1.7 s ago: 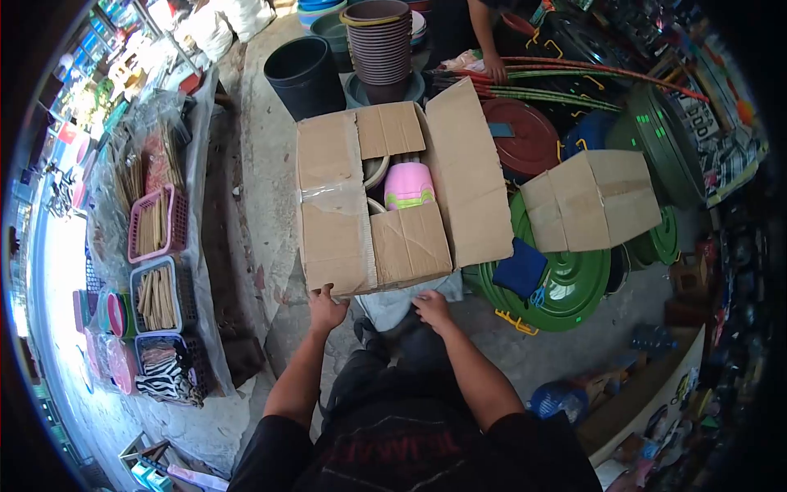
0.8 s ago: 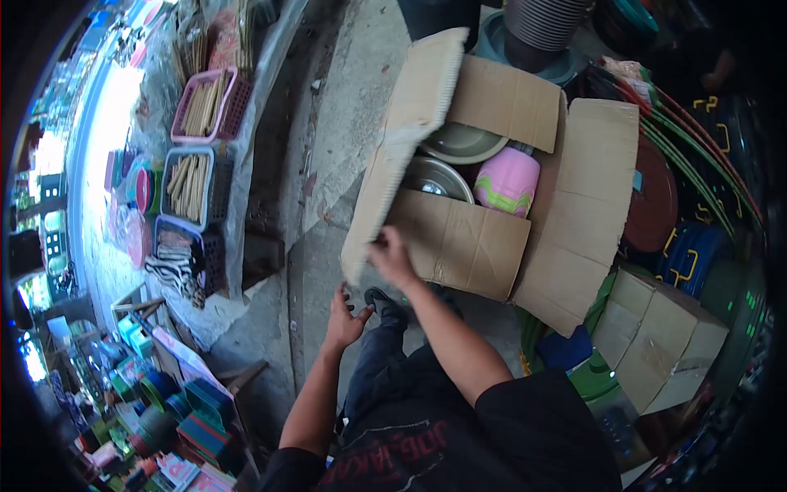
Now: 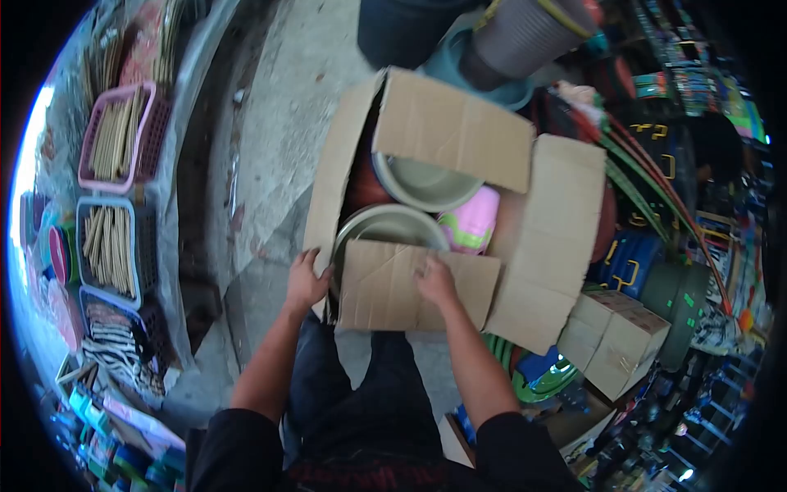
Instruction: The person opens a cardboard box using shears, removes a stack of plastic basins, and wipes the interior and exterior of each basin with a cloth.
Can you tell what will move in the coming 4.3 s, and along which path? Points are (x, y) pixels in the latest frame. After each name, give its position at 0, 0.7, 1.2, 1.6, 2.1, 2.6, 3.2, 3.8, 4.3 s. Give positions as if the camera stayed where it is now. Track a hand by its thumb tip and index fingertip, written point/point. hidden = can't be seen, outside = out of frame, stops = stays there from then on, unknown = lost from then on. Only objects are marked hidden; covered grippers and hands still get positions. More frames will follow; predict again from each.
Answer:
large cardboard box: (437, 209) (441, 206) (459, 244) (459, 244) (459, 244) (456, 234) (470, 203) (461, 212) (461, 212)
stack of beige and blue basins: (389, 234) (391, 265) (380, 268) (377, 269) (403, 274) (420, 279) (456, 250) (442, 156) (433, 158)
left hand: (330, 270)/(316, 250) (364, 245)/(361, 212) (356, 231)/(352, 224) (364, 235)/(351, 216) (398, 222)/(389, 205) (405, 152)/(388, 141) (441, 83)/(431, 46) (424, 82)/(415, 93) (400, 83)/(413, 102)
right hand: (414, 272)/(422, 258) (413, 316)/(419, 319) (436, 292)/(456, 279) (427, 282)/(436, 269) (463, 302)/(467, 284) (468, 326)/(470, 314) (495, 306)/(496, 290) (470, 209)/(465, 203) (479, 201)/(465, 188)

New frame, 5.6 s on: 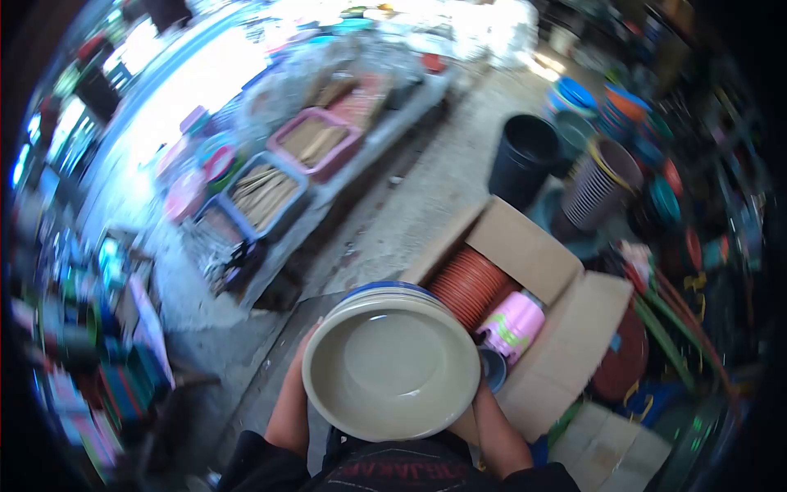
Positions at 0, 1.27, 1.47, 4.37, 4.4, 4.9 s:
stack of beige and blue basins: (391, 362) (198, 412) (179, 383) (117, 300) (116, 300) (139, 283)
left hand: (327, 323)/(342, 330) (180, 435)/(182, 428) (162, 408)/(164, 401) (121, 324)/(123, 321) (119, 323)/(122, 321) (149, 292)/(150, 293)
right hand: (458, 350)/(444, 350) (170, 362)/(175, 372) (157, 334)/(161, 343) unknown

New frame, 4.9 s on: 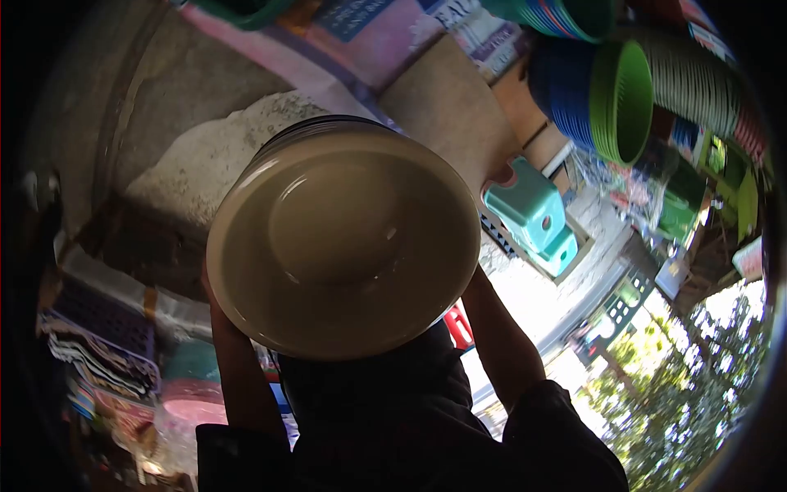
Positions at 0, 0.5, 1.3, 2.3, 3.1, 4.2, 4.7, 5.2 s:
stack of beige and blue basins: (343, 239) (300, 216) (292, 167) stops
left hand: (219, 249)/(238, 234) (236, 262)/(247, 246) (241, 194)/(251, 183) (285, 295)/(279, 282) (234, 425)/(225, 405) unknown

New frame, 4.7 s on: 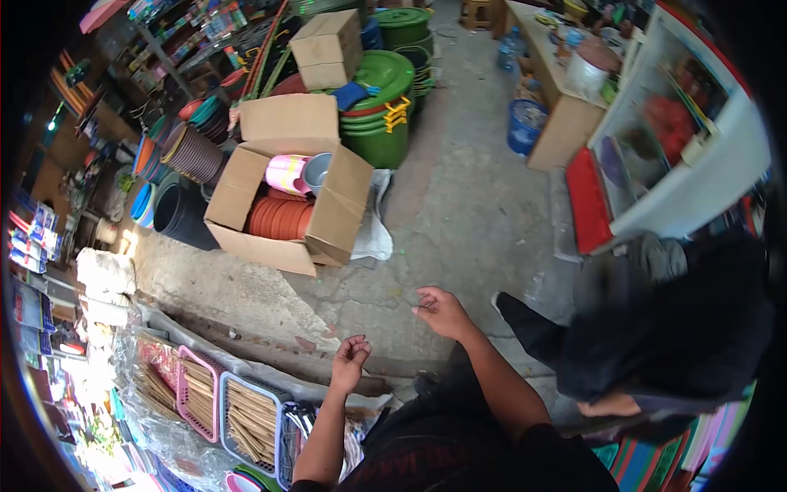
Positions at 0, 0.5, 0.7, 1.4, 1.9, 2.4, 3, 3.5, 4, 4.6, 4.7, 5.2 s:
blue and grey cloth: (350, 95) (350, 95) (350, 95) (329, 207) (394, 352) (403, 467) outside outside outside hidden outside outside
left hand: (368, 349)/(364, 339) (352, 205)/(341, 201) (352, 178)/(340, 179) (338, 192)/(324, 202) (398, 371)/(398, 377) (405, 477)/(418, 476) outside outside outside unknown
right hand: (414, 313)/(418, 294) (362, 129)/(365, 119) (349, 111)/(351, 98) (331, 190)/(338, 185) (387, 369)/(379, 360) (397, 469)/(395, 475) outside outside outside unknown

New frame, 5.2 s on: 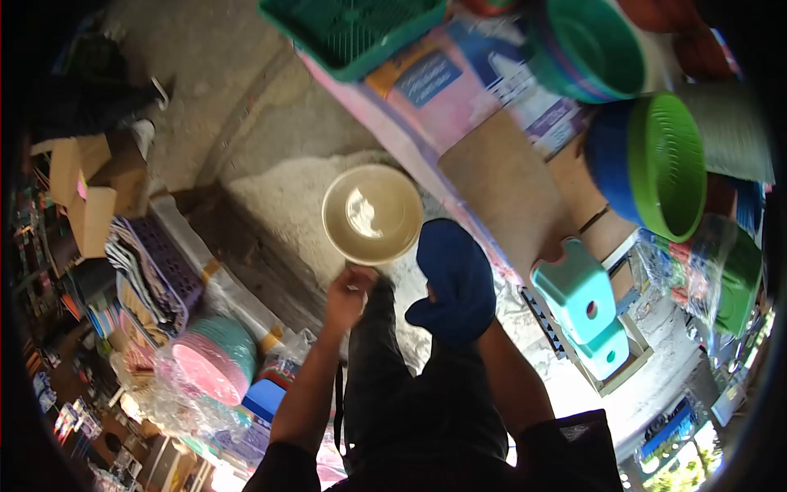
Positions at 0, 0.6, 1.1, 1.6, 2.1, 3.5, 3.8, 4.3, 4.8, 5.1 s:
beige plastic basin: hidden (374, 220) (362, 221) (325, 296) (495, 305) (624, 453) (623, 455) (594, 483) (589, 473) (578, 468)
blue and grey cloth: (454, 280) (444, 237) (424, 247) (471, 326) (482, 340) (650, 426) (580, 444) (513, 431) (614, 412) (522, 399)
left hand: (371, 277)/(369, 276) (337, 234)/(325, 236) (322, 246)/(316, 242) (292, 352)/(268, 327) (356, 398)/(320, 367) (551, 472)/(590, 453) (510, 487)/(541, 486) outside outside outside
right hand: (448, 273)/(445, 248) (431, 245)/(430, 237) (404, 258)/(402, 243) (420, 335)/(410, 304) (485, 389)/(483, 348) (627, 452)/(640, 409) (544, 480)/(533, 436) (457, 463)/(479, 435) (527, 441)/(563, 430) (473, 425)/(493, 410)

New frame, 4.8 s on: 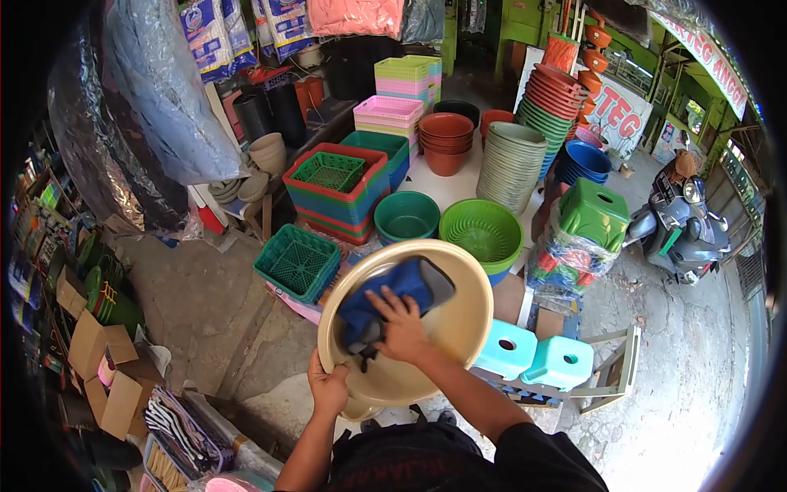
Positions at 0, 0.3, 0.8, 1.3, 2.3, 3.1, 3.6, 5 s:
beige plastic basin: (406, 322) (386, 316) (342, 303) (377, 303) (388, 335) (346, 342) (359, 324) (335, 338)
blue and grey cloth: (391, 301) (372, 329) (466, 306) (429, 333) (396, 362) (418, 314) (427, 308) (420, 326)
left hand: (346, 365)/(337, 345) (331, 362)/(320, 345) (324, 364)/(318, 350) (398, 379)/(383, 344) (354, 378)/(357, 362) (271, 352)/(285, 344) (296, 340)/(316, 330) (311, 374)/(310, 357)
right hand: (378, 335)/(376, 316) (368, 355)/(371, 344) (455, 323)/(464, 308) (405, 335)/(414, 322) (384, 384)/(382, 355) (430, 311)/(418, 278) (425, 333)/(443, 303) (409, 326)/(419, 296)

